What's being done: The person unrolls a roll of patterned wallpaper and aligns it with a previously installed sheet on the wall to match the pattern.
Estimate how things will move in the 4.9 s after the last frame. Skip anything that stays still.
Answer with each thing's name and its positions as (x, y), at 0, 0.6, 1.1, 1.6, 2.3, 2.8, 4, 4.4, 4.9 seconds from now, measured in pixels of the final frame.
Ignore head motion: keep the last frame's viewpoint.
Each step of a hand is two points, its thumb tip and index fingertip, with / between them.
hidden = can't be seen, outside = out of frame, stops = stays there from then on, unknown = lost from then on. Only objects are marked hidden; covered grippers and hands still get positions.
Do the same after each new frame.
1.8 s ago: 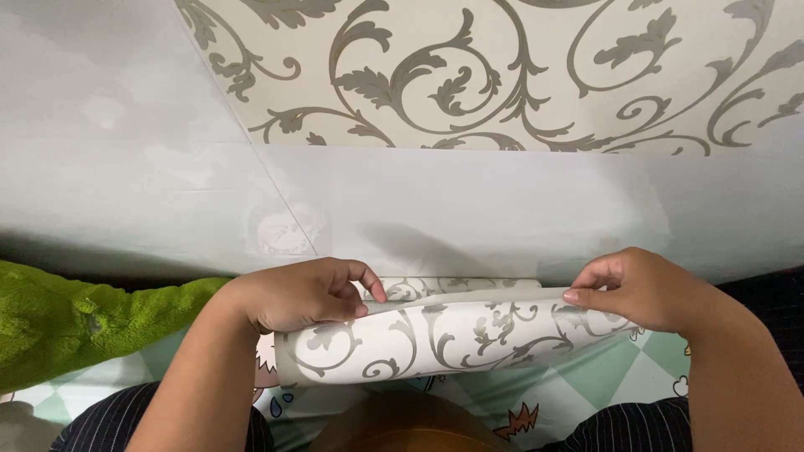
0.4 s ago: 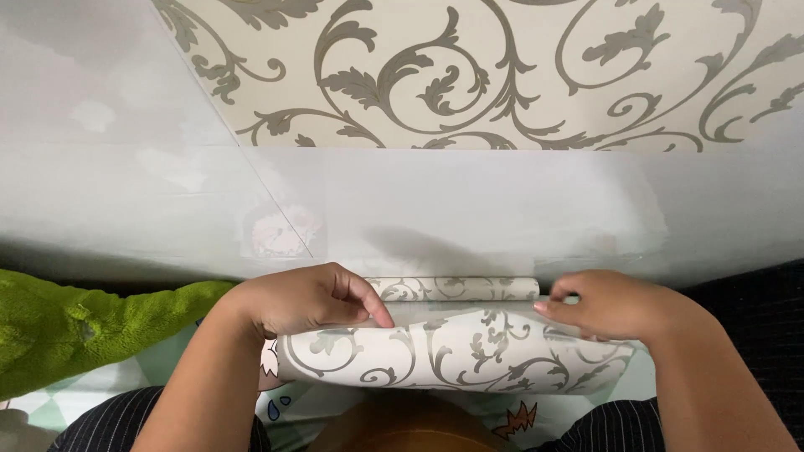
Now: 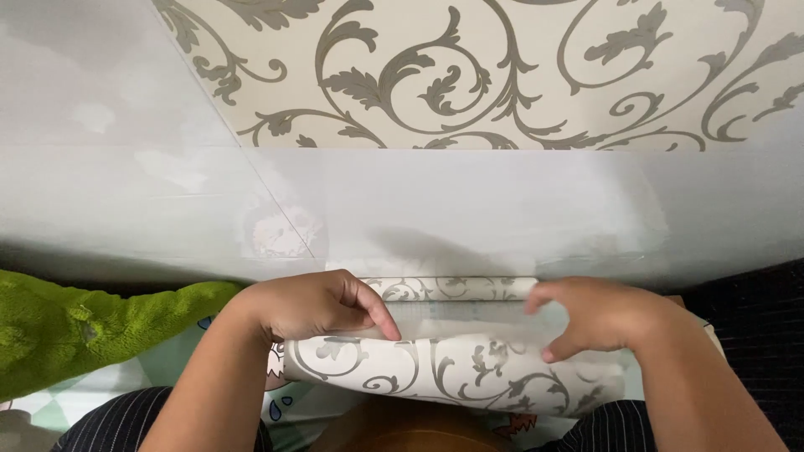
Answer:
floral patterned wallpaper sheet: (452, 358) (451, 343) (448, 330) (452, 328) (450, 323) (449, 318) (466, 304) (464, 309) (459, 277)
left hand: (376, 325)/(393, 342) (373, 306)/(393, 313) (383, 306)/(398, 294) (376, 321)/(385, 315) (388, 315)/(431, 297) (371, 322)/(393, 324) (352, 256)/(348, 263) (315, 250)/(312, 251) (281, 225)/(288, 226)
right hand: (546, 358)/(530, 317) (511, 315)/(509, 326) (523, 302)/(520, 311) (525, 301)/(519, 308) (525, 296)/(520, 301) (527, 289)/(521, 298) (537, 285)/(530, 272) (585, 308)/(589, 298) (621, 257)/(623, 245)

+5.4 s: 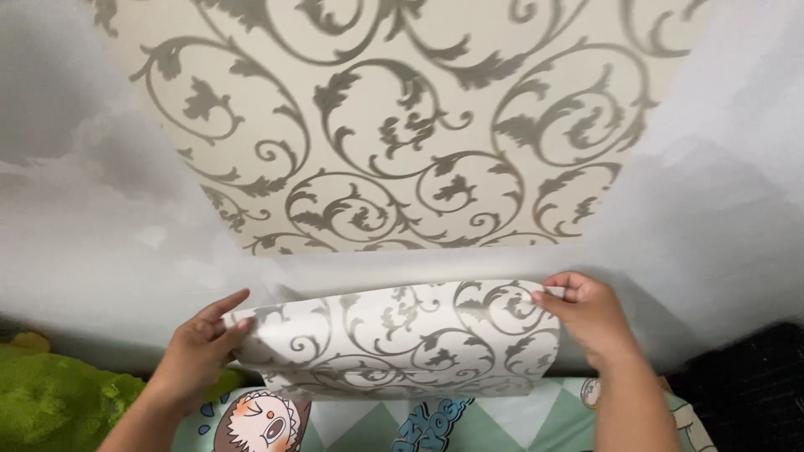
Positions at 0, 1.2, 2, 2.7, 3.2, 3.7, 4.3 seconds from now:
floral patterned wallpaper sheet: (402, 339) (402, 336) (400, 346) (427, 346) (416, 321) (417, 315) (422, 315)
left hand: (249, 320)/(253, 295) (249, 304)/(249, 309) (258, 321)/(262, 315) (272, 316)/(270, 321) (250, 292)/(250, 304) (261, 281)/(264, 283) (265, 276)/(264, 274)
right hand: (534, 294)/(540, 289) (569, 298)/(571, 293) (567, 308)/(568, 302) (593, 333)/(593, 330) (605, 303)/(605, 298) (597, 282)/(602, 260) (606, 277)/(616, 272)

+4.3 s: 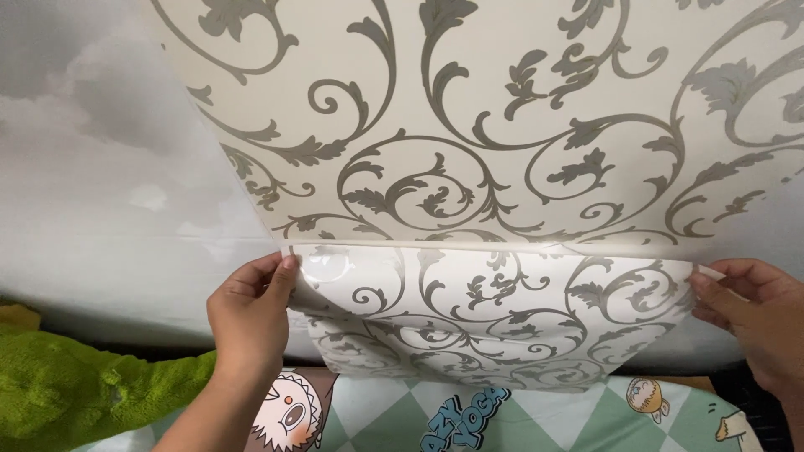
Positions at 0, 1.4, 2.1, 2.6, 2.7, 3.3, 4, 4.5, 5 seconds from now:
left hand: (292, 261)/(291, 257) (282, 253)/(287, 252) (278, 257)/(281, 258) (269, 267)/(273, 269) (267, 263)/(271, 268) (270, 264)/(272, 265) (272, 261)/(272, 257) (276, 264)/(279, 266) (277, 256)/(283, 261)
right hand: (694, 278)/(708, 273) (692, 269)/(712, 252) (692, 269)/(707, 270) (710, 281)/(714, 290) (710, 274)/(714, 290) (705, 281)/(717, 285) (690, 268)/(700, 271) (694, 269)/(706, 261) (697, 259)/(700, 263)

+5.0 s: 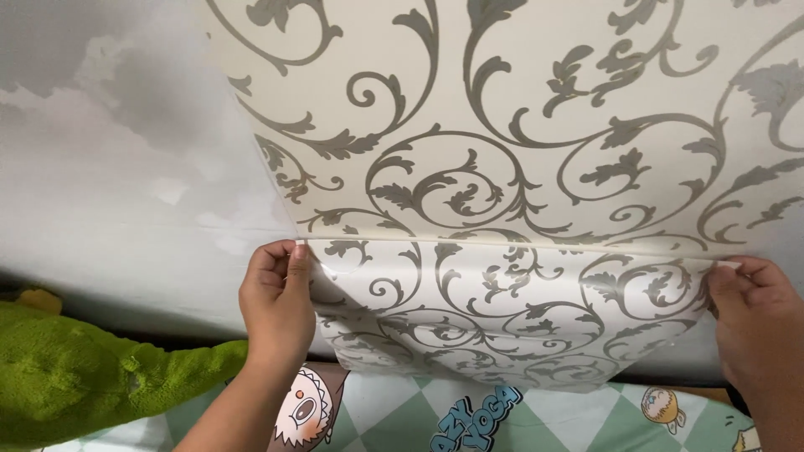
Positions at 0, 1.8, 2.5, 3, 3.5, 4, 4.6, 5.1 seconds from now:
right hand: (722, 267)/(725, 271) (722, 265)/(710, 269) (732, 264)/(717, 242) (731, 259)/(722, 268) (729, 262)/(736, 268) (709, 262)/(719, 270) (712, 264)/(723, 274) (716, 263)/(729, 273)

